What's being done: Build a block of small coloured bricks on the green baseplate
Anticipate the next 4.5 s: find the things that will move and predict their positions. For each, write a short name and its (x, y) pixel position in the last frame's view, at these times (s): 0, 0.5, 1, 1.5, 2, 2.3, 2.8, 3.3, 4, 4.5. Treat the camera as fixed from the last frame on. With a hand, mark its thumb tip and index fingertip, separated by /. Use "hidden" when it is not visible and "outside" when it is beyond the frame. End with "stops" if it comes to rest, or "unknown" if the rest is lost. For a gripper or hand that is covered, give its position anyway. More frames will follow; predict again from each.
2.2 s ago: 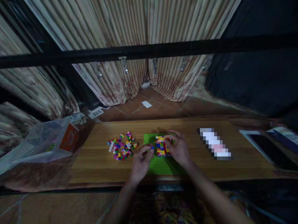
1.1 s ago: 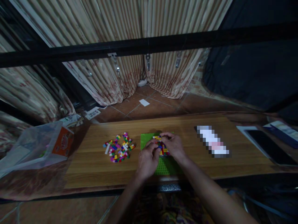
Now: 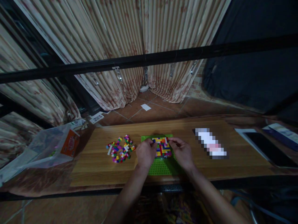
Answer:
long white brick: (109, 151) (109, 151) (109, 151) (109, 151) (109, 151) (109, 151) (111, 150) (158, 153) (159, 143) (160, 144)
left hand: (155, 143)/(155, 145) (156, 144)/(156, 145) (156, 143)/(156, 146) (134, 153)/(135, 150) (110, 154)/(110, 154) (108, 154)/(109, 154) (109, 154)/(108, 155) (154, 156)/(156, 155) (150, 145)/(151, 142) (157, 143)/(153, 139)
right hand: (169, 141)/(167, 139) (157, 137)/(155, 135) (154, 139)/(153, 140) (161, 139)/(161, 137) (172, 146)/(171, 145) (177, 148)/(175, 147) (179, 151)/(176, 150) (165, 154)/(159, 148) (165, 143)/(162, 144) (164, 144)/(162, 144)

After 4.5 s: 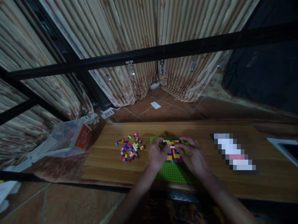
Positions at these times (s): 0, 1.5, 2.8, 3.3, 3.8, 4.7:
left hand: (168, 145)/(164, 140) (167, 141)/(166, 141) (168, 146)/(166, 139) (166, 145)/(166, 140) (161, 145)/(161, 140) (139, 171)/(143, 169)
right hand: (177, 147)/(174, 147) (181, 143)/(178, 140) (178, 145)/(176, 138) (178, 143)/(175, 140) (184, 143)/(180, 137) (141, 146)/(137, 147)

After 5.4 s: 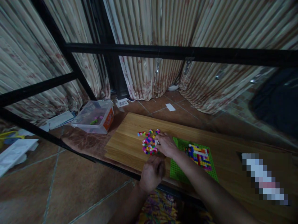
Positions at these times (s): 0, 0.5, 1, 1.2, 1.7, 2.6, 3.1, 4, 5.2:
short white brick: (157, 142) (158, 145) (179, 169) (188, 175) (207, 177) (198, 150) (198, 149) hidden (199, 149)
small purple brick: hidden hidden hidden hidden (177, 158) (172, 151) (172, 151) (172, 151) (171, 153)
left hand: (162, 165)/(166, 164) (157, 156)/(159, 153) (179, 170)/(178, 169) (186, 175)/(185, 174) (181, 162)/(180, 162) (170, 148)/(171, 144) (194, 154)/(197, 146) (194, 157)/(194, 148) (146, 158)/(146, 150)
right hand: (157, 145)/(155, 142) (160, 148)/(157, 143) (177, 173)/(175, 169) (188, 180)/(185, 175) (211, 177)/(204, 164) (203, 150)/(200, 148) (207, 148)/(202, 145) (202, 147)/(198, 144) (173, 156)/(167, 153)

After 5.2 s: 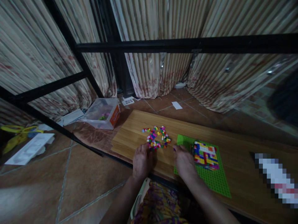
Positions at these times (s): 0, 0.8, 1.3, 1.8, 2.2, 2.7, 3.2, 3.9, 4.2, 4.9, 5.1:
magenta brick: hidden hidden hidden (193, 165) (219, 164) (218, 152) (218, 150) (217, 151) hidden hidden hidden
left hand: (149, 153)/(150, 146) (151, 150)/(152, 144) (151, 149)/(151, 143) (152, 148)/(151, 144) (152, 147)/(150, 142) (161, 151)/(160, 146) (161, 152)/(160, 146) (160, 152)/(160, 147) (157, 144)/(158, 138) (165, 126)/(164, 122) (164, 127)/(163, 125)
right hand: (177, 153)/(171, 149) (155, 136)/(151, 135) (158, 139)/(153, 132) (198, 166)/(189, 160) (229, 165)/(222, 161) (222, 153)/(217, 150) (219, 149)/(216, 149) (219, 150)/(217, 151) (231, 166)/(228, 166) (231, 174)/(227, 172) (231, 174)/(226, 171)

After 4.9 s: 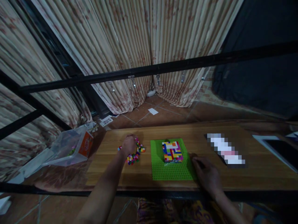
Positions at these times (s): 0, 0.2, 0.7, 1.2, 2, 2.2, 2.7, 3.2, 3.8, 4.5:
magenta brick: hidden hidden (149, 170) (160, 184) (166, 181) (167, 181) (166, 172) (169, 167) (162, 145) (164, 145)
left hand: (138, 138)/(136, 134) (137, 140)/(136, 138) (148, 168)/(149, 166) (161, 186)/(160, 185) (145, 161)/(147, 163) (140, 158)/(141, 155) (162, 175)/(162, 166) (169, 171)/(171, 166) (162, 148)/(164, 144) (165, 148)/(163, 141)
right hand: (194, 161)/(193, 160) (194, 161)/(193, 160) (185, 167)/(182, 165) (163, 187)/(160, 188) (168, 182)/(165, 183) (169, 184)/(166, 181) (168, 178)/(166, 173) (173, 172)/(169, 171) (194, 167)/(189, 167) (193, 168)/(189, 168)

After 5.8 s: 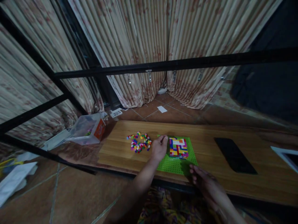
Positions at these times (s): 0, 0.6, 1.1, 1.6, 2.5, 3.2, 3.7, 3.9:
small pink brick: hidden hidden hidden (141, 156) (157, 162) (185, 147) (184, 144) (183, 145)
small teal brick: hidden hidden hidden (138, 155) (155, 161) (148, 154) stops
left hand: (166, 138)/(169, 137) (133, 157)/(134, 150) (134, 158)/(134, 152) (141, 155)/(143, 155) (157, 164)/(156, 163) (152, 154)/(150, 155) stops
right hand: (194, 168)/(190, 166) (149, 161)/(147, 160) (141, 153)/(140, 153) (143, 158)/(141, 157) (158, 161)/(157, 162) (187, 149)/(185, 148) (186, 144)/(183, 145) (185, 145)/(182, 146)

